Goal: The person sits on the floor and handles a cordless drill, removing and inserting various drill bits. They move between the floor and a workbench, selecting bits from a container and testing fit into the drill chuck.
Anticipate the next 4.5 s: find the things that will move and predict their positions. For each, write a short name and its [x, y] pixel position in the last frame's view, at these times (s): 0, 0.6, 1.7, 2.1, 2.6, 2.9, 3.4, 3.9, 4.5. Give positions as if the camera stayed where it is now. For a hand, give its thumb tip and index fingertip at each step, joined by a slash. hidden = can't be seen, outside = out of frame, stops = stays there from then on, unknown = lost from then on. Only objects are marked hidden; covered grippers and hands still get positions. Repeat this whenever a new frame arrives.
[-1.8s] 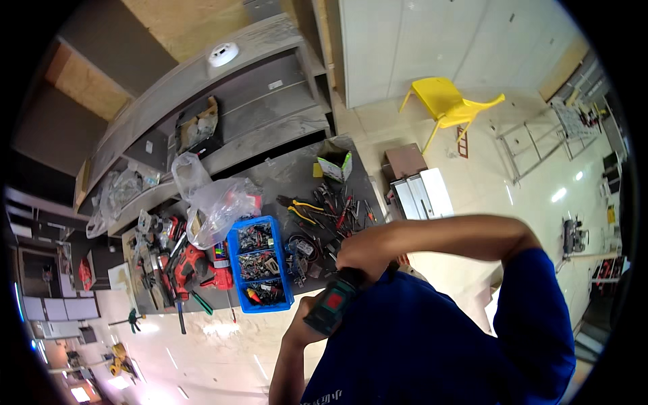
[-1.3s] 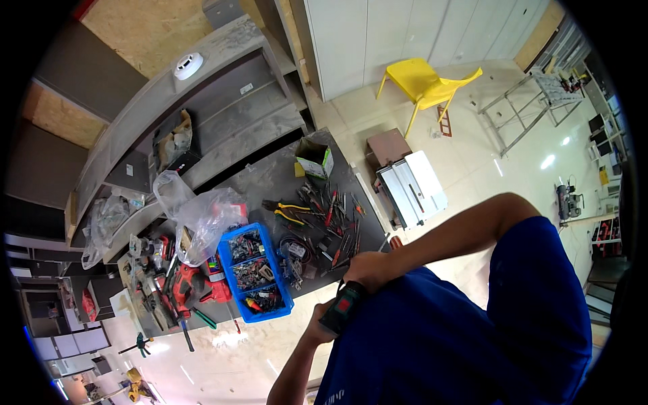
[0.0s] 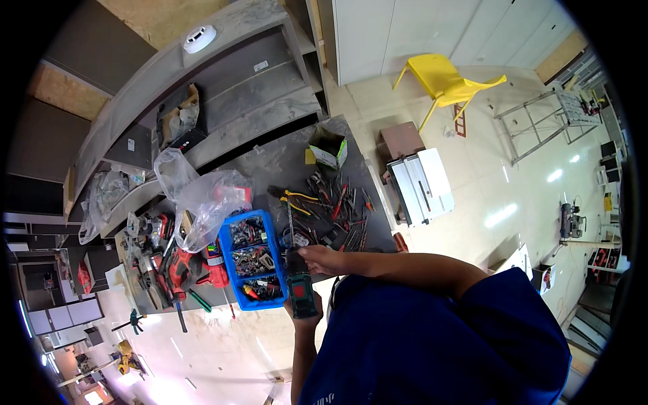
green cordless drill: [300, 290] [292, 291] [290, 319] [288, 326] [275, 341] [258, 351] [262, 364] [242, 366] [231, 368]
thin silver drill bit: [291, 223] [297, 248] [298, 217] hidden hidden hidden hidden hidden hidden
long dark twist drill bit: hidden hidden hidden [296, 216] [286, 247] [283, 291] [286, 328] [244, 322] [259, 351]
left hand: [313, 293]/[312, 296] [310, 288]/[313, 293] [309, 319]/[305, 314] [307, 328]/[304, 325] [296, 345]/[295, 336] [287, 356]/[288, 352] [290, 366]/[290, 363] [274, 376]/[277, 358] [259, 392]/[271, 378]
right hand: [302, 262]/[297, 260] [305, 248]/[299, 255] [299, 223]/[310, 225] [301, 229]/[309, 228] [290, 247]/[288, 246] [282, 304]/[274, 293] [279, 349]/[274, 343] [240, 349]/[244, 341] [260, 360]/[245, 352]

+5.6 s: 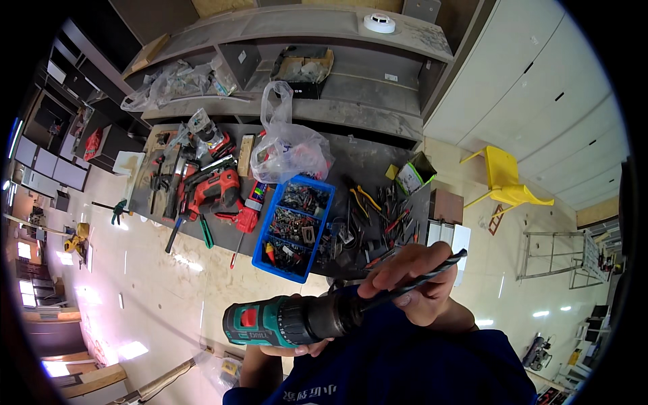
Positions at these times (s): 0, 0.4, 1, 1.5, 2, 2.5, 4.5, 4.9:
green cordless drill: [283, 321] [286, 333] [280, 336] [280, 338] [281, 336] [280, 337] [280, 337] [277, 332]
long dark twist drill bit: [415, 281] [424, 302] [414, 323] [415, 327] [413, 327] [414, 326] [414, 324] [394, 297]
left hand: [307, 352]/[326, 336] [316, 358]/[320, 341] [299, 332]/[319, 343] [301, 319]/[321, 342] [310, 350]/[325, 344] [305, 366]/[323, 333] [304, 367]/[322, 341] [308, 354]/[322, 340]
right hand: [401, 297]/[404, 284] [403, 318]/[415, 313] [408, 334]/[420, 327] [401, 338]/[419, 334] [412, 342]/[420, 336] [415, 341]/[421, 336] [401, 336]/[421, 330] [371, 316]/[369, 309]

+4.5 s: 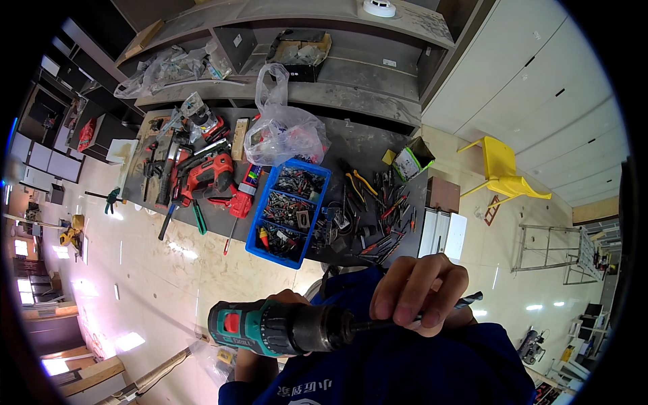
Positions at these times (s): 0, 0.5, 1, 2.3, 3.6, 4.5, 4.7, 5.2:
green cordless drill: [272, 327] [270, 321] [276, 313] [310, 311] [314, 302] [301, 300] [276, 287] [299, 278]
long dark twist drill bit: [419, 313] [397, 283] [358, 231] [341, 218] [348, 214] [329, 217] [303, 216] [329, 236]
left hand: [298, 359]/[318, 330] [303, 345]/[317, 329] [311, 308]/[314, 293] [325, 284]/[325, 271] [323, 293]/[323, 282] [316, 289]/[316, 279] [302, 291]/[302, 284] [312, 291]/[314, 286]
right hand: [405, 326]/[427, 319] [371, 304]/[370, 296] [350, 256]/[336, 256] [354, 221]/[343, 256] [334, 220]/[338, 240] [332, 218]/[317, 230] [334, 252]/[328, 248] [382, 286]/[380, 283]

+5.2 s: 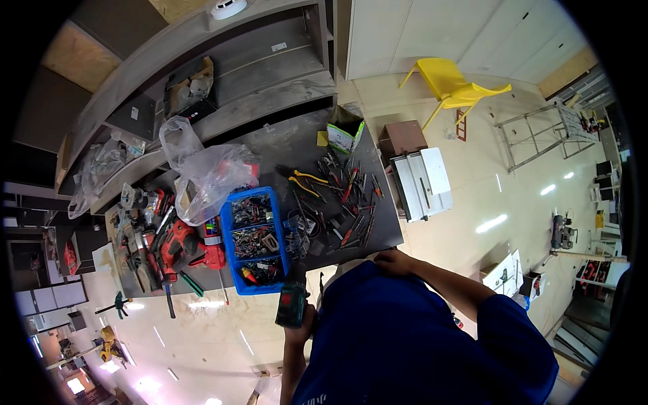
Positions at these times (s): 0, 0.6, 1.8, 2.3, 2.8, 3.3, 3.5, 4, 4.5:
green cordless drill: [292, 302] [282, 275] [518, 276] [536, 243] [583, 230] [598, 226] [597, 238] [591, 265] [557, 282]
long dark twist drill bit: [299, 250] [312, 225] [530, 265] [539, 251] [580, 252] [593, 245] [591, 258] [581, 280] [548, 284]
left hand: [309, 307]/[309, 301] [297, 286]/[304, 284] [509, 300]/[506, 296] [531, 257]/[527, 259] [579, 239]/[576, 241] [594, 230]/[592, 232] [595, 240]/[592, 242] [591, 260]/[588, 261] [559, 275]/[557, 274]
right hand: [378, 264]/[376, 261] [423, 262]/[420, 262] [439, 328]/[436, 326] [446, 332]/[442, 330] [492, 307]/[488, 305] [528, 270]/[525, 270] [536, 274]/[533, 273] [549, 246]/[545, 245] [548, 234]/[541, 232]

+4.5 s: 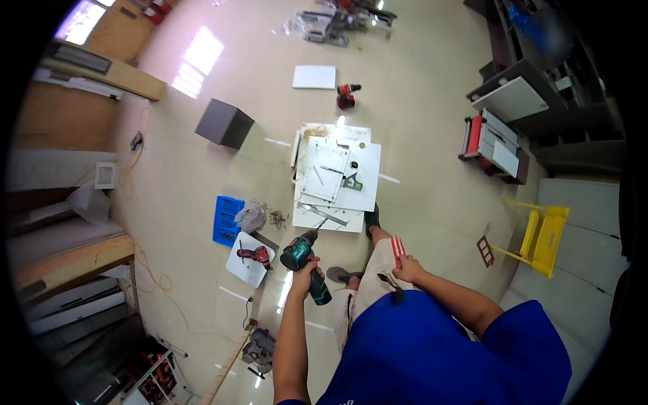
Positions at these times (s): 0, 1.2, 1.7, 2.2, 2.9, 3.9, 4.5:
green cordless drill: [299, 253] [321, 219] [326, 218] [328, 216] [328, 219] [271, 250] [175, 242]
long dark twist drill bit: [322, 224] [330, 197] [331, 197] [334, 195] [334, 197] [286, 212] [199, 183]
left hand: [315, 262]/[317, 259] [335, 219]/[336, 220] [341, 217]/[341, 218] [343, 215]/[343, 216] [343, 218]/[343, 218] [288, 255]/[291, 252] [195, 254]/[202, 246]
right hand: [395, 271]/[401, 259] [404, 261]/[411, 242] [404, 260]/[410, 242] [403, 259]/[410, 240] [402, 260]/[409, 242] [403, 253]/[407, 251] [358, 260]/[358, 257]

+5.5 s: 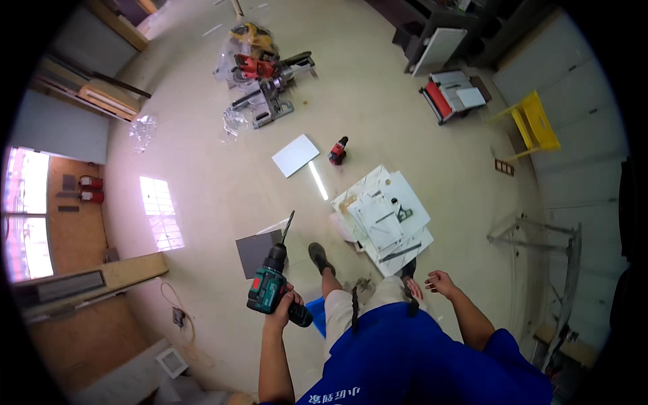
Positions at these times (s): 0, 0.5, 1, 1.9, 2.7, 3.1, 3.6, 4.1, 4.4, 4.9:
green cordless drill: [268, 287] [255, 238] [273, 225] [319, 164] [334, 162] [324, 174] [308, 195] [307, 209] [301, 203] [305, 204]
long dark twist drill bit: [288, 227] [289, 197] [316, 194] [355, 167] [356, 163] [361, 173] [333, 207] [324, 218] stops
left hand: [292, 294]/[292, 287] [264, 254]/[266, 249] [278, 243]/[282, 235] [316, 178]/[320, 176] [336, 176]/[334, 173] [326, 190]/[328, 187] [301, 205]/[306, 204] [302, 216]/[305, 215] [296, 211]/[297, 210] [300, 211]/[303, 209]
right hand: [435, 273]/[433, 272] [409, 337]/[407, 339] [376, 314]/[374, 312] [303, 274]/[308, 274] [256, 252]/[259, 243] [308, 225]/[308, 223] [334, 233]/[338, 231] [330, 236]/[333, 234] stops

